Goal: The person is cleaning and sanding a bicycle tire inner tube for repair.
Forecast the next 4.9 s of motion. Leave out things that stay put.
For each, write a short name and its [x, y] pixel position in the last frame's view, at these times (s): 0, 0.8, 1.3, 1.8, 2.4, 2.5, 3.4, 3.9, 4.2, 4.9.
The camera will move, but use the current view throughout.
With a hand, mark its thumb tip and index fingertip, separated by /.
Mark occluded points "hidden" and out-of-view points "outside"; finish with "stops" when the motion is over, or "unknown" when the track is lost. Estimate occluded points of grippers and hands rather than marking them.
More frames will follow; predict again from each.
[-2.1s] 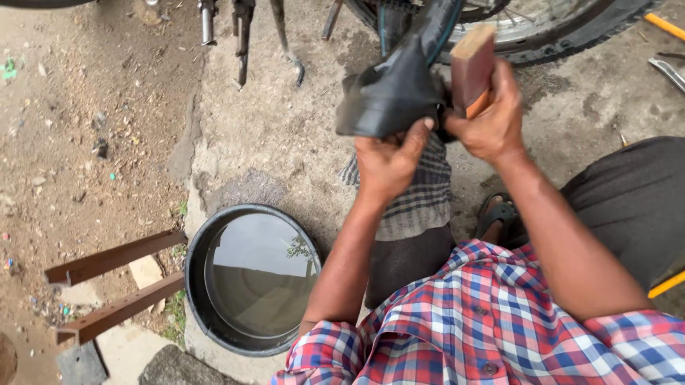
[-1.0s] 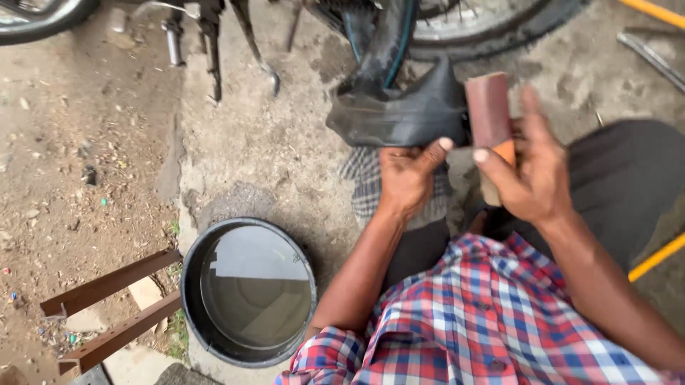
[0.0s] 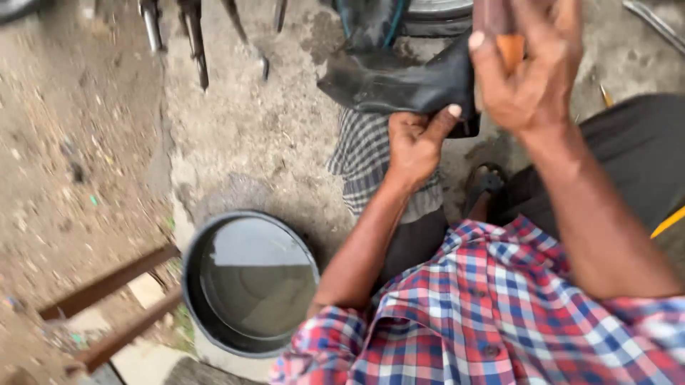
black rubber inner tube with blue stripe: [401, 83] [393, 90] [389, 88] [402, 88] [415, 89] [409, 87] [399, 95] [408, 98] [415, 95] [419, 73]
wooden sanding block with reddish sandpaper: [497, 37] [487, 32] [469, 126] [486, 84] [519, 73] [489, 117] [478, 53] [512, 40] [499, 39] [509, 104]
left hand: [456, 112]/[457, 124] [443, 104]/[435, 80] [441, 106]/[441, 90] [454, 120]/[456, 118] [455, 120]/[457, 102] [458, 115]/[464, 100] [452, 122]/[457, 118] [451, 122]/[458, 104] [456, 133]/[448, 149] [461, 102]/[451, 81]
right hand: [485, 48]/outside [466, 40]/outside [452, 147]/[475, 91] [468, 99]/[495, 51] [502, 74]/[536, 7] [474, 133]/[499, 83] [465, 74]/[478, 20] [496, 57]/outside [485, 64]/[502, 6] [511, 109]/[530, 61]

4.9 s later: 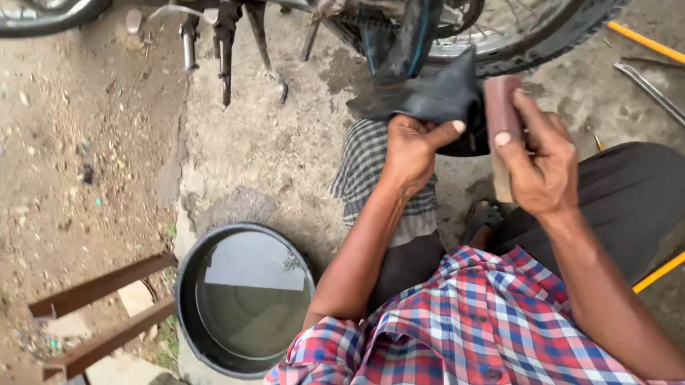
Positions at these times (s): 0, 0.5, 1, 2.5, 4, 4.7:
black rubber inner tube with blue stripe: [423, 98] [437, 98] [455, 97] [455, 95] [470, 102] [478, 99]
wooden sanding block with reddish sandpaper: [504, 130] [510, 122] [532, 121] [534, 104] [550, 133] [579, 59]
left hand: [460, 126]/[451, 107] [473, 119]/[466, 139] [490, 118]/[493, 121] [485, 121]/[465, 143] [501, 131]/[500, 141] [516, 130]/[509, 141]
right hand: [505, 135]/[523, 93] [497, 132]/[525, 89] [519, 131]/[562, 83] [520, 112]/[551, 68] [562, 129]/[574, 92] [565, 69]/[614, 19]

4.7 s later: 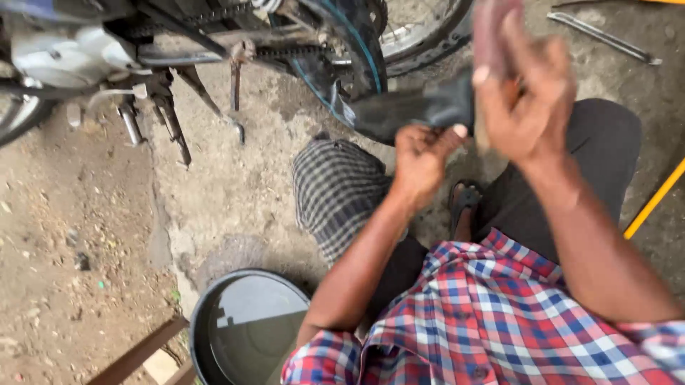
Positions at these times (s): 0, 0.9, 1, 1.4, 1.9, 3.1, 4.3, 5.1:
black rubber inner tube with blue stripe: [420, 110] [418, 111] [417, 111] [417, 109] [408, 108] [407, 107] [412, 109] [407, 102]
wooden sanding block with reddish sandpaper: [495, 62] [506, 82] [480, 139] [483, 136] [477, 74] [466, 64] [478, 54] [471, 51]
left hand: [462, 132]/[458, 143] [447, 125]/[453, 128] [458, 129]/[462, 133] [458, 129]/[462, 135] [454, 124]/[459, 128] [453, 127]/[448, 143] [458, 127]/[456, 135] [447, 122]/[448, 132]
right hand: [484, 74]/[515, 19] [490, 98]/[520, 49] [471, 143]/[495, 95] [465, 144]/[486, 101] [464, 90]/[485, 40] [456, 86]/[469, 43] [463, 82]/[473, 39] [448, 77]/[457, 28]

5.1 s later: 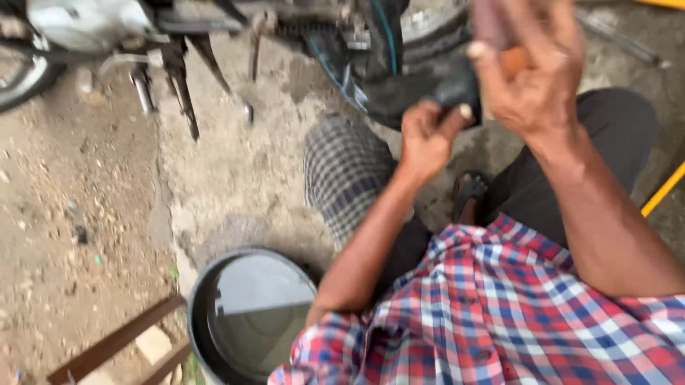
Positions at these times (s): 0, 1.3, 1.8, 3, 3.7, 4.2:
black rubber inner tube with blue stripe: [426, 88] [465, 86] [461, 85] [447, 87] [445, 89] [441, 86]
wooden sanding block with reddish sandpaper: [501, 34] [544, 98] [528, 113] [519, 114] [535, 100] [518, 97]
left hand: [465, 111]/[465, 122] [470, 88]/[485, 77] [478, 88]/[484, 78] [475, 84]/[474, 78] [471, 85]/[470, 75] [477, 84]/[479, 88]
right hand: [474, 61]/[490, 9] [549, 97]/[560, 56] [499, 141]/[536, 95] [503, 116]/[530, 73] [513, 124]/[539, 81] [492, 110]/[519, 66]

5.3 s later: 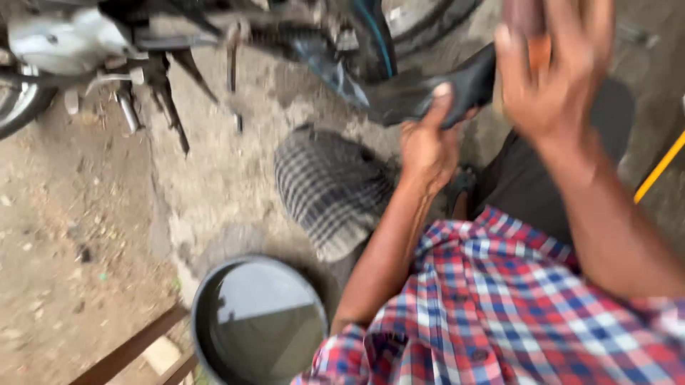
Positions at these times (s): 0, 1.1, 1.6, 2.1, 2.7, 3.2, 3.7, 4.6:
black rubber inner tube with blue stripe: [423, 96] [387, 71] hidden hidden [313, 198] [304, 205] [330, 170] [333, 168]
wooden sanding block with reddish sandpaper: [528, 27] [549, 107] [537, 119] [503, 140] [314, 107] [263, 129] [369, 122] [376, 112]
left hand: [444, 91]/[449, 88] [329, 49]/[369, 45] unknown
right hand: [518, 52]/[536, 0] [558, 105]/[552, 78] [547, 112]/[539, 87] [513, 131]/[496, 105] [328, 111]/[284, 84] [264, 128]/[246, 122] [362, 121]/[359, 107] [370, 117]/[369, 104]

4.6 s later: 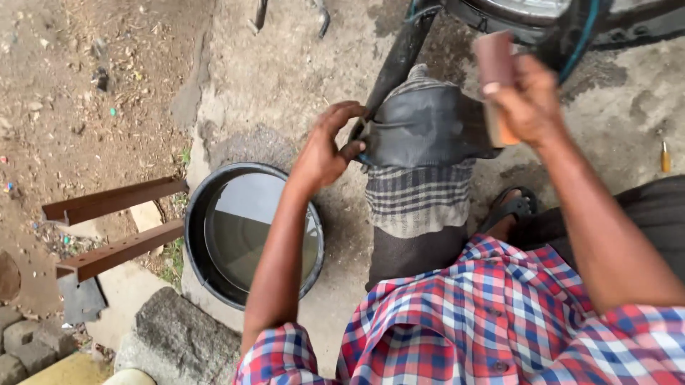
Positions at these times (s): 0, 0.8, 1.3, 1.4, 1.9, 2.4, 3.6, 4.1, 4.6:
wooden sanding block with reddish sandpaper: [499, 88] [486, 91] [507, 81] [538, 83] [489, 175] [501, 119] [495, 92] [517, 141] [497, 182]
left hand: [362, 146]/[361, 116] [404, 155]/[409, 157] [457, 166]/[443, 131] [456, 165]/[444, 127] [459, 157]/[454, 133] [463, 154]/[457, 136] [450, 157]/[448, 127] [453, 170]/[451, 140] [460, 165]/[461, 138]
right hand: [491, 90]/[494, 75] [489, 102]/[481, 57] [513, 102]/[503, 70] [525, 106]/[527, 67] [482, 177]/[512, 124] [497, 129]/[517, 85] [484, 105]/[506, 61] [504, 130]/[532, 86] [498, 160]/[522, 117]

